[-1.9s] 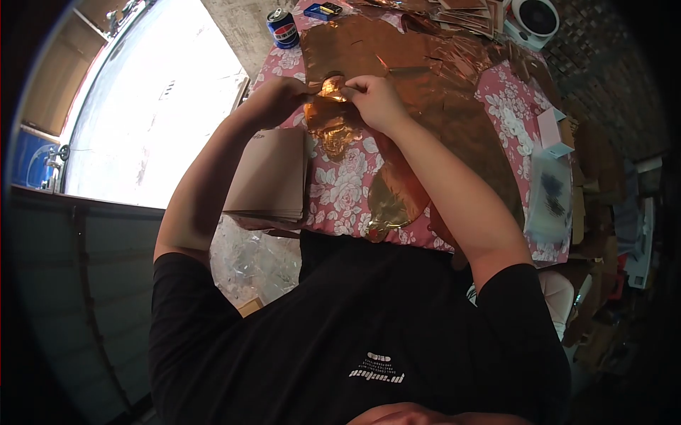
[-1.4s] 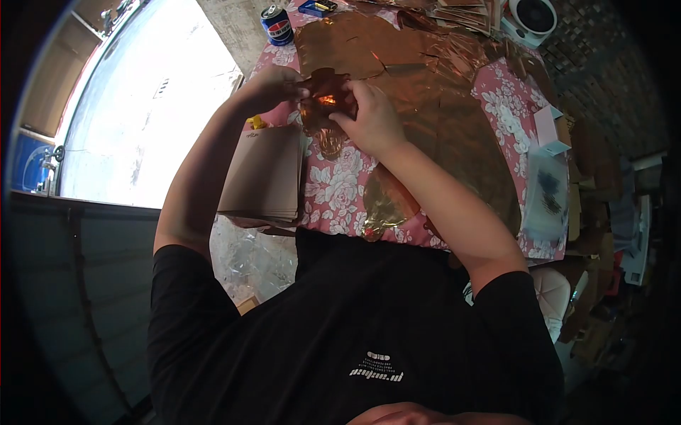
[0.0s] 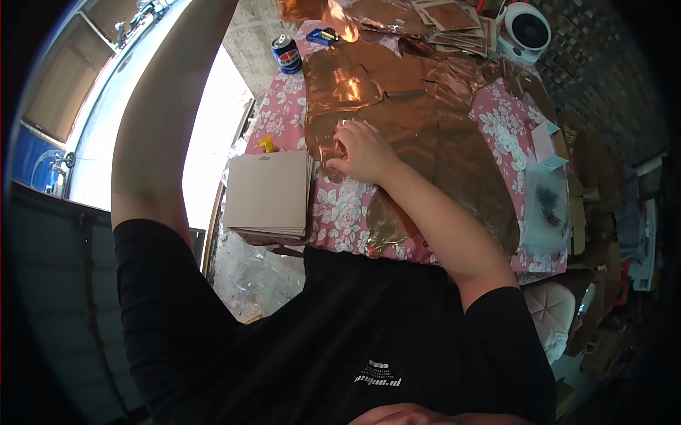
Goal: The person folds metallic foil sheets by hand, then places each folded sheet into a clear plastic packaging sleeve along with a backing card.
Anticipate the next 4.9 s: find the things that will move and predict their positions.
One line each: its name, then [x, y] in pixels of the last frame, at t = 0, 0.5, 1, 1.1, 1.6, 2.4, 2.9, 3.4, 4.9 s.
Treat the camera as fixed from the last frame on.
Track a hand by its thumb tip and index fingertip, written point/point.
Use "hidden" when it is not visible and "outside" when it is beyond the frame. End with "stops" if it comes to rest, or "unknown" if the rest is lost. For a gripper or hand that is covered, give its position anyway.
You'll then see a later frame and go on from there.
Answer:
copper foil letter balloon: hidden [332, 5] [323, 124] [352, 144] [460, 196] [457, 193] [456, 191] [455, 191] [472, 202]

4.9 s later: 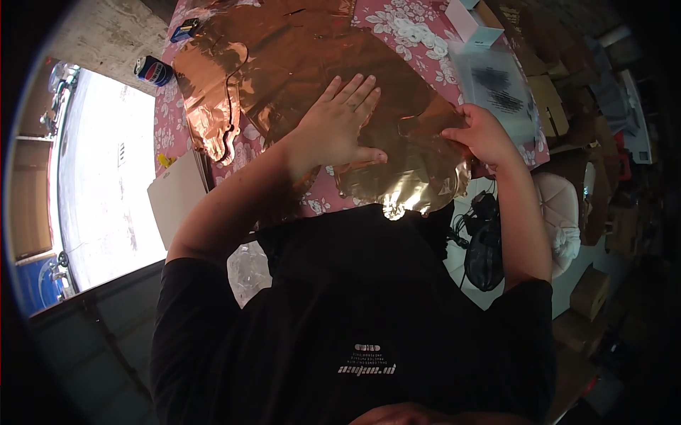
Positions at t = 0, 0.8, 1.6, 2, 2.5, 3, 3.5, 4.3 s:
copper foil letter balloon: [387, 115] [386, 115] [369, 120] [363, 121] [366, 126] [368, 123] [367, 127] [361, 129]
right hand: [447, 132]/[447, 122] [452, 118]/[445, 108] [391, 165]/[392, 137] [388, 168]/[379, 147] [388, 145]/[375, 122] [384, 141]/[394, 100] [379, 147]/[394, 99] [389, 143]/[398, 97]

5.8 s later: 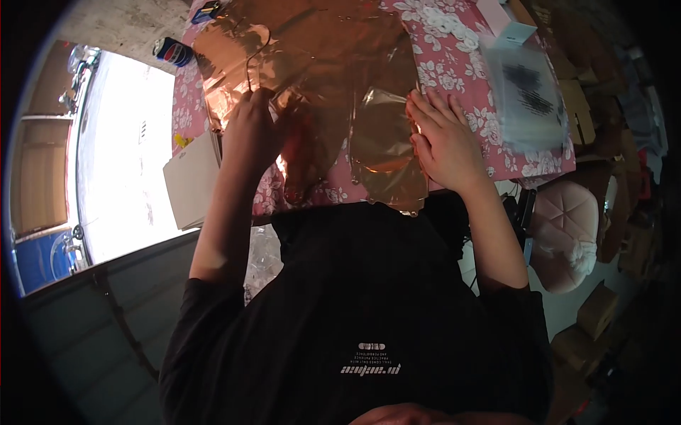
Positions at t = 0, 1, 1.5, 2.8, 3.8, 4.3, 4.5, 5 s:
copper foil letter balloon: [362, 112] [358, 110] [386, 123] [393, 108] [387, 72] [366, 50] [400, 111] [397, 101]
yellow printed backing card with gray back: [193, 178] [193, 178] [193, 178] [193, 178] [182, 196] [157, 203] [315, 77] [345, 48]
left hand: [294, 108]/[276, 96] [307, 105]/[294, 105] [397, 104]/[384, 86] [382, 144]/[379, 102] [385, 146]/[378, 101] [381, 149]/[377, 106] [382, 145]/[376, 105] [384, 144]/[376, 104]
right hand: [420, 134]/[412, 101] [419, 135]/[411, 102] [421, 135]/[412, 102] [411, 128]/[396, 94] [211, 227]/[216, 224] [195, 212]/[176, 199] [383, 99]/[352, 92] [402, 59]/[372, 47]

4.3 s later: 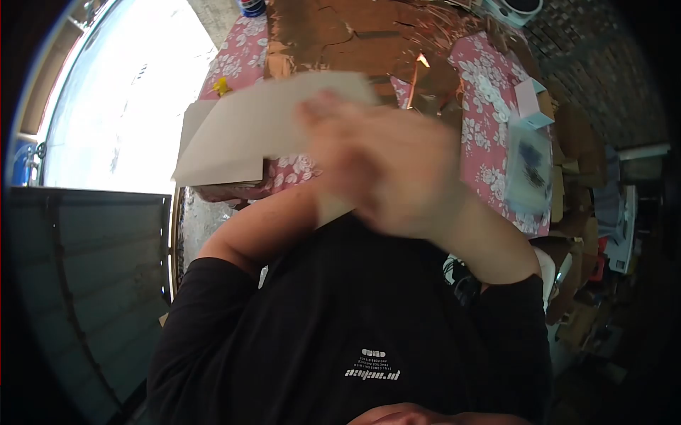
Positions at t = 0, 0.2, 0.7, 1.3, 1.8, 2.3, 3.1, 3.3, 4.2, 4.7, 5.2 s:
copper foil letter balloon: [434, 90] [439, 150] [440, 140] [440, 149] [440, 159] [424, 168] [424, 168] [424, 168] [436, 127] [439, 126] [442, 126]
yellow printed backing card with gray back: [282, 122] [439, 100] [433, 83] [437, 108] [438, 117] [438, 125] [437, 123] [436, 121] [424, 88] stops
left hand: [425, 174]/[433, 139] [426, 171]/[432, 138] [428, 171]/[432, 137] [426, 172]/[428, 139] [429, 183]/[432, 164] [417, 137]/[432, 126] [410, 131]/[426, 127] [410, 130]/[426, 127] [401, 125]/[410, 124] [415, 140]/[406, 126] [408, 142]/[403, 123]
right hand: [334, 156]/[317, 131] [477, 140]/[464, 126] [472, 113]/[456, 94] [475, 139]/[460, 119] [462, 154]/[449, 136] [454, 159]/[447, 144] [464, 166]/[461, 150] [435, 223]/[451, 168] [469, 133]/[464, 131] [461, 127]/[461, 115] [456, 168]/[462, 136]

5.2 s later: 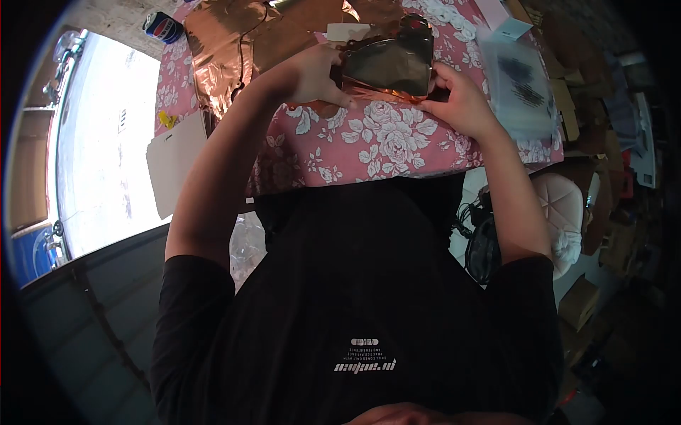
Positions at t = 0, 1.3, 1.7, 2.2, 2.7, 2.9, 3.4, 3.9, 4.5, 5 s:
copper foil letter balloon: [387, 66] [380, 55] [384, 56] [385, 55] [381, 45] [382, 36] [381, 19] [381, 23] [383, 18] [383, 18]
yellow printed backing card with gray back: [349, 32] [349, 32] [379, 57] [385, 49] [365, 83] [368, 93] [381, 60] [380, 70] stops
left hand: [350, 98]/[340, 80] [399, 126]/[396, 78] [401, 132]/[391, 80] [401, 133]/[392, 80] [400, 136]/[393, 96] [402, 146]/[399, 126] [398, 134]/[380, 102] [399, 137]/[377, 116] [401, 137]/[379, 118] [348, 82]/[342, 35]
right hand: [420, 108]/[417, 69] [412, 89]/[424, 59] [419, 41]/[415, 13] [419, 33]/[418, 18] [438, 103]/[415, 77] [414, 118]/[391, 94] [430, 93]/[408, 68] [424, 98]/[401, 76] [393, 77]/[391, 60] [404, 77]/[393, 58]

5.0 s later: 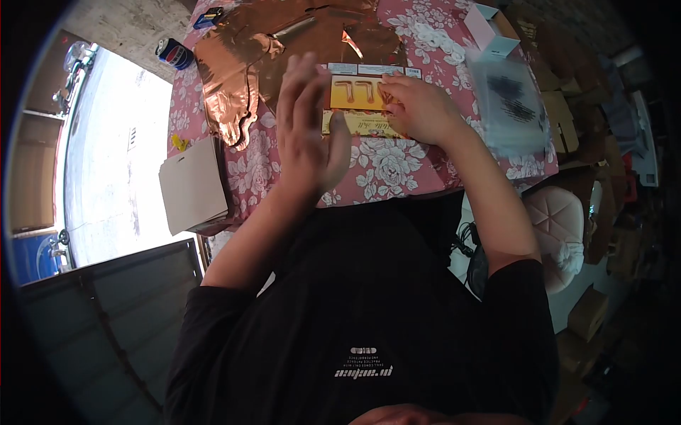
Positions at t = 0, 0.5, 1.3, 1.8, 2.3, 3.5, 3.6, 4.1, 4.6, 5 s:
copper foil letter balloon: [376, 50] [376, 50] [373, 35] [381, 68] [371, 80] [386, 92] [385, 93] [388, 91] [376, 84] [374, 82]
yellow printed backing card with gray back: [371, 100] [381, 101] [382, 100] [383, 100] [379, 103] [374, 108] [376, 110] [435, 138] [448, 135] [448, 135]
left hand: [341, 113]/[333, 72] [385, 116]/[378, 81] unknown
right hand: [396, 104]/[386, 87] [394, 98]/[389, 80] [392, 31]/[388, 28] [401, 68]/[393, 60] [402, 100]/[385, 78] [411, 134]/[405, 101] [420, 149]/[413, 114] [438, 139]/[444, 123] [382, 123]/[384, 107] [385, 110]/[382, 100]

